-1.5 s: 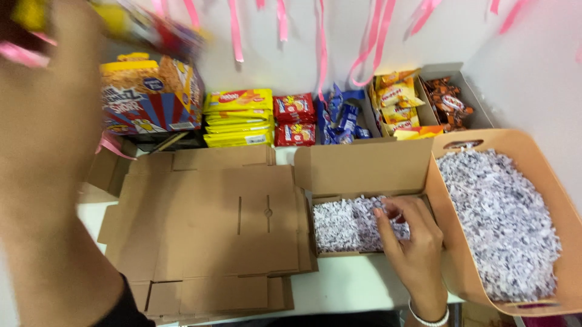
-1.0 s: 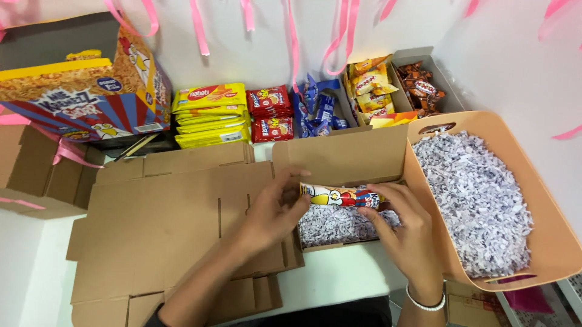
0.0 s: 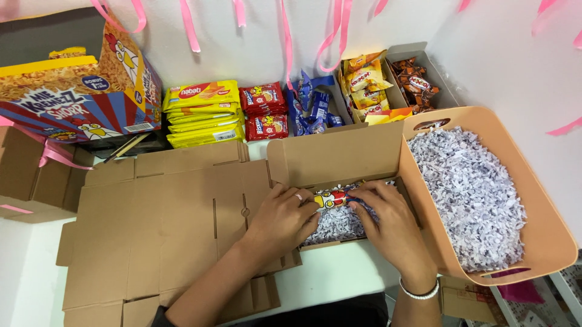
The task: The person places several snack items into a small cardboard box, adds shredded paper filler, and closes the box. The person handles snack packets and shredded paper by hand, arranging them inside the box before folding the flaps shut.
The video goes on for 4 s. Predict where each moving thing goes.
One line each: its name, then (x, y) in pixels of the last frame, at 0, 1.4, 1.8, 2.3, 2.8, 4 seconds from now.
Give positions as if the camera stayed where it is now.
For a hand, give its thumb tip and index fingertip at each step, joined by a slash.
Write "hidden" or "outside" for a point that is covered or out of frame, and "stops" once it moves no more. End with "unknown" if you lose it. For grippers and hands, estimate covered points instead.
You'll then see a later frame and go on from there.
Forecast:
blue-purple lollipop packet: hidden hidden (323, 68) (339, 222) stops
left hand: (318, 213)/(313, 210) (294, 86)/(305, 84) (303, 65)/(307, 55) (325, 213)/(325, 222) (317, 218)/(302, 218) (298, 168)/(296, 159)
right hand: (353, 205)/(349, 193) (360, 204)/(354, 197) (372, 202)/(371, 189) (367, 209)/(362, 204) (359, 208)/(354, 203) (361, 88)/(357, 65)

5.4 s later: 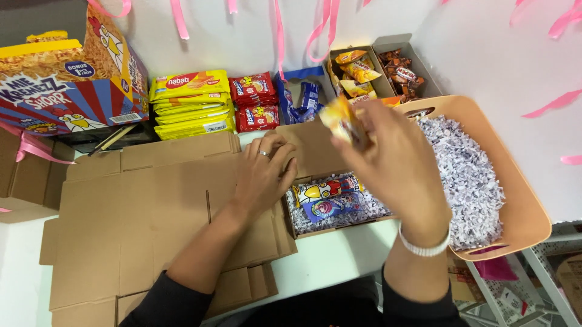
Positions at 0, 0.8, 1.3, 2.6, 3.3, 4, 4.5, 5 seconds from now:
long snack packet with cartoon chicken: (327, 189) (327, 189) (327, 189) (332, 189) (334, 188) (334, 183) (337, 186) (214, 86)
small yellow snack packet: (344, 123) (373, 183) (375, 178) (382, 179) (392, 180) stops
left hand: (294, 160)/(294, 150) (294, 159)/(293, 150) (295, 160)/(292, 150) (321, 201)/(318, 196) (318, 205)/(315, 201) (313, 196)/(313, 185) (326, 202)/(333, 173) (200, 132)/(197, 102)
right hand: (339, 139)/(353, 122) (366, 196)/(382, 195) (370, 198)/(368, 186) (376, 201)/(370, 188) (336, 220)/(340, 216) (370, 194)/(384, 175) (373, 187)/(380, 168) (367, 195)/(364, 186)

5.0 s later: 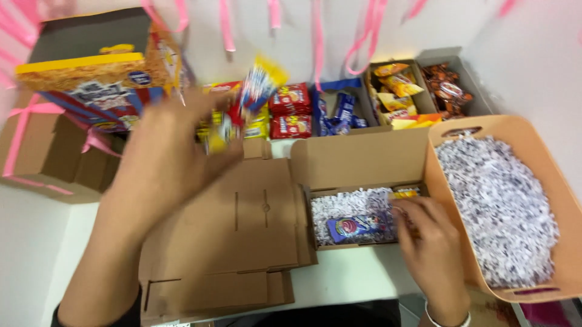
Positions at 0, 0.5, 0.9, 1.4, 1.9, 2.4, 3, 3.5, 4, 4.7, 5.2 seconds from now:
long snack packet with cartoon chicken: (244, 104) (241, 195) (232, 199) stops
blue-purple lollipop packet: (356, 227) (353, 227) (353, 233) (261, 200) (247, 216) stops
small yellow snack packet: (405, 197) (405, 197) (405, 197) (403, 205) (405, 193) (270, 209) (270, 211) (270, 211) (270, 211) (270, 211) hidden
small bed of shredded paper: (353, 207) (353, 207) (353, 207) (353, 207) (353, 207) (353, 207) (383, 214) (383, 211) (368, 216) stops
pinch of shredded paper: hidden hidden hidden hidden hidden hidden hidden hidden (382, 207) (462, 149) hidden
left hand: (231, 141)/(231, 113) (247, 209)/(235, 181) (334, 221)/(349, 194) (259, 209)/(256, 188) (271, 208)/(242, 180) (250, 198)/(237, 174) (329, 217)/(335, 221) (336, 225)/(332, 220) (338, 216)/(342, 210) (339, 213)/(333, 215) (334, 189)/(322, 193)
right hand: (393, 214)/(391, 205) (366, 229)/(360, 218) (354, 211)/(351, 203) (393, 217)/(403, 196) (396, 207)/(405, 190) (272, 225)/(275, 209) (351, 225)/(345, 217) (354, 227)/(351, 223) (390, 205)/(380, 205) (473, 155)/(461, 155) (398, 214)/(396, 208)

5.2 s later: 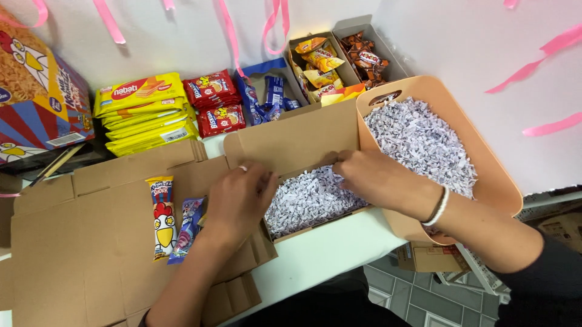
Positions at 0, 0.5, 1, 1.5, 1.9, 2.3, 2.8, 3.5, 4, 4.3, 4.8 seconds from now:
left hand: (277, 178)/(266, 185) (263, 176)/(257, 183) (264, 182)/(257, 184) (266, 182)/(255, 189) (267, 181)/(256, 188) (258, 180)/(252, 188) (254, 180)/(252, 185) (255, 179)/(249, 190) (253, 179)/(248, 190) (253, 179)/(251, 183) (253, 179)/(252, 185)
right hand: (344, 187)/(341, 182) (326, 179)/(321, 180) (313, 181)/(309, 188) (374, 143)/(362, 136) (409, 107)/(402, 105) (334, 158)/(330, 156) (274, 219)/(277, 219) (373, 126)/(362, 120) (375, 107)/(358, 108) (279, 202)/(273, 198) (271, 200)/(272, 205)

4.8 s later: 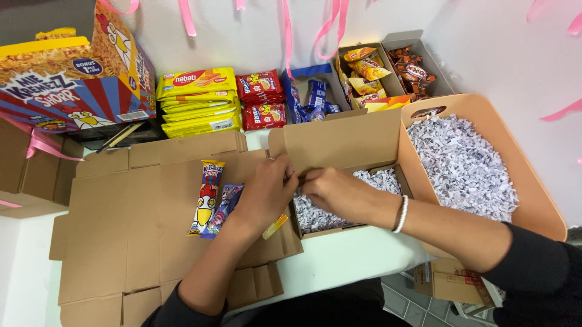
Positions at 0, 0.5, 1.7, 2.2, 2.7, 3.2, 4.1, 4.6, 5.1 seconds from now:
small bed of shredded paper: (338, 202) (338, 202) (338, 202) (338, 202) (338, 202) (338, 202) (368, 196) (372, 195) (376, 193)
left hand: (293, 174)/(290, 179) (292, 175)/(289, 182) (292, 175)/(286, 181) (293, 175)/(291, 177) (292, 175)/(286, 183) (294, 175)/(290, 181) (321, 212)/(321, 210) (317, 206)/(322, 202) (345, 208)/(351, 196)
right hand: (308, 196)/(307, 201) (361, 174)/(348, 171) (387, 167)/(381, 164) (355, 208)/(356, 212) (416, 146)/(413, 142) (409, 146)/(412, 149) (374, 206)/(371, 196) (385, 204)/(376, 186) (390, 202)/(379, 198)

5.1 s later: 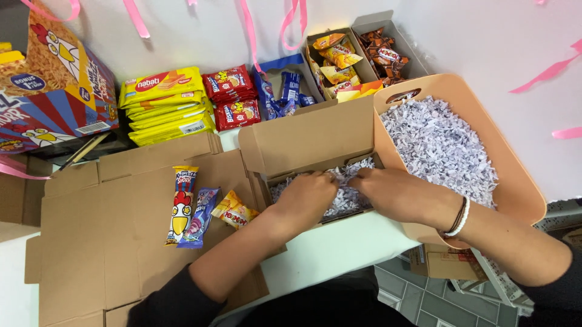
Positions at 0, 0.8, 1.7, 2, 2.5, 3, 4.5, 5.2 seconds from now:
small bed of shredded paper: (340, 190) (324, 194) (315, 199) (312, 197) (311, 200) (310, 201) (315, 201) (330, 201)
left hand: (326, 202)/(332, 188) (300, 210)/(306, 197) (293, 204)/(293, 201) (288, 216)/(289, 213) (292, 211)/(292, 208) (278, 197)/(291, 189) (279, 197)/(287, 182) (279, 200)/(285, 185)
right hand: (369, 192)/(359, 189) (347, 196)/(338, 189) (325, 204)/(319, 200) (326, 210)/(311, 195) (317, 205)/(314, 199) (312, 214)/(305, 199) (305, 205)/(297, 203) (339, 172)/(319, 172)

